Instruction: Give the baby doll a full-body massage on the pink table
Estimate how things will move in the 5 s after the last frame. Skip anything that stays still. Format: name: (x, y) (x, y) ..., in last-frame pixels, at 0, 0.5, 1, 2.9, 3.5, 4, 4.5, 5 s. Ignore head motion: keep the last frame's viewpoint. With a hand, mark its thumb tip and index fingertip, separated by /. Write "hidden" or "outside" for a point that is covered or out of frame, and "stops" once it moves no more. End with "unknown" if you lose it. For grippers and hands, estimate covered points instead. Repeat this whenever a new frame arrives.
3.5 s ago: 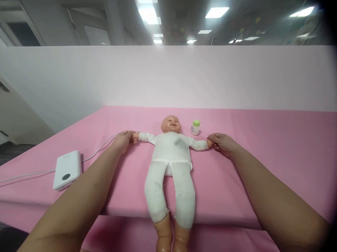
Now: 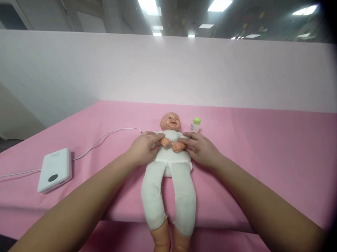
left hand: (162, 149)/(166, 138) (150, 133)/(149, 128) (142, 129)/(140, 129) (162, 137)/(161, 127) (145, 127)/(144, 125) (142, 126)/(139, 125) (161, 142)/(163, 139) (136, 131)/(134, 130)
right hand: (187, 146)/(178, 139) (198, 134)/(198, 129) (203, 132)/(210, 124) (188, 144)/(184, 136) (200, 134)/(204, 123) (204, 132)/(212, 124) (184, 148)/(184, 145) (205, 138)/(208, 133)

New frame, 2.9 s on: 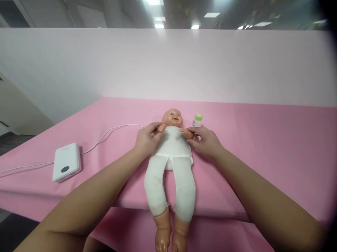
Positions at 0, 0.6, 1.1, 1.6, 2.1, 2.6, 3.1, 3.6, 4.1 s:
left hand: (163, 132)/(162, 123) (147, 123)/(146, 121) (144, 122)/(141, 121) (163, 137)/(165, 134) (139, 126)/(137, 126) (162, 137)/(164, 133) (149, 125)/(147, 125) (138, 125)/(134, 122) (161, 139)/(165, 138)
right hand: (189, 140)/(185, 131) (201, 130)/(205, 119) (205, 128)/(213, 119) (185, 143)/(185, 141) (206, 133)/(210, 128) (188, 140)/(184, 132) (197, 131)/(200, 121) (207, 129)/(217, 120) (184, 142)/(178, 138)

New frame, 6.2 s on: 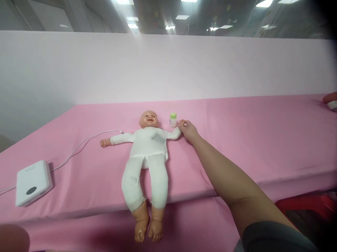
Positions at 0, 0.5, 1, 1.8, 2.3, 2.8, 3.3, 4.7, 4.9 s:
right hand: (179, 124)/(180, 121) (178, 124)/(180, 122) (177, 126)/(179, 122) (177, 129)/(179, 121) stops

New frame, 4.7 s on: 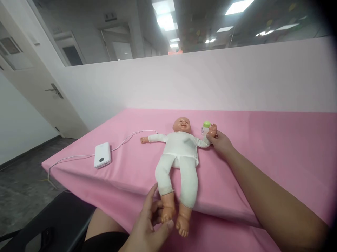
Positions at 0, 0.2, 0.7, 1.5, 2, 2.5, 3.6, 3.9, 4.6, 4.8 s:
left hand: (167, 217)/(155, 185) (153, 200)/(145, 181) (167, 149)/(163, 145) (146, 200)/(144, 188) (157, 168)/(152, 161) (168, 151)/(165, 148) (160, 170)/(156, 161) (170, 153)/(166, 149) (148, 206)/(146, 191) (148, 196)/(144, 183)

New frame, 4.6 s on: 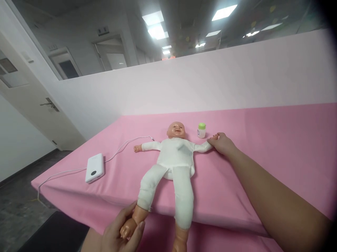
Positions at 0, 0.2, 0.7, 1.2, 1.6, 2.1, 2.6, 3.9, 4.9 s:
left hand: (142, 222)/(140, 204) (141, 211)/(138, 196) (163, 163)/(160, 159) (153, 196)/(150, 182) (148, 222)/(145, 207) (162, 171)/(159, 165) (158, 177)/(151, 160) (162, 162)/(162, 156) (137, 221)/(139, 204)
right hand: (208, 139)/(217, 134) (207, 138)/(215, 129) (183, 152)/(179, 149) (202, 135)/(205, 131) (209, 140)/(214, 135) (185, 151)/(182, 148) (194, 142)/(195, 135) (187, 150)/(179, 146) (211, 142)/(215, 140)

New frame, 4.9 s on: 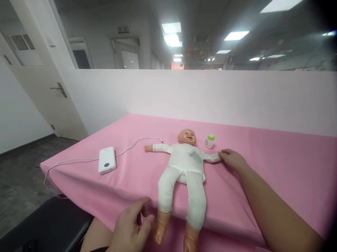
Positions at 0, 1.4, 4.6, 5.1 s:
left hand: (151, 214)/(152, 199) (159, 143)/(155, 138) (171, 140)/(169, 132) (183, 153)/(187, 143)
right hand: (219, 152)/(221, 151) (192, 247)/(191, 220) (190, 234)/(184, 213) (193, 199)/(192, 178)

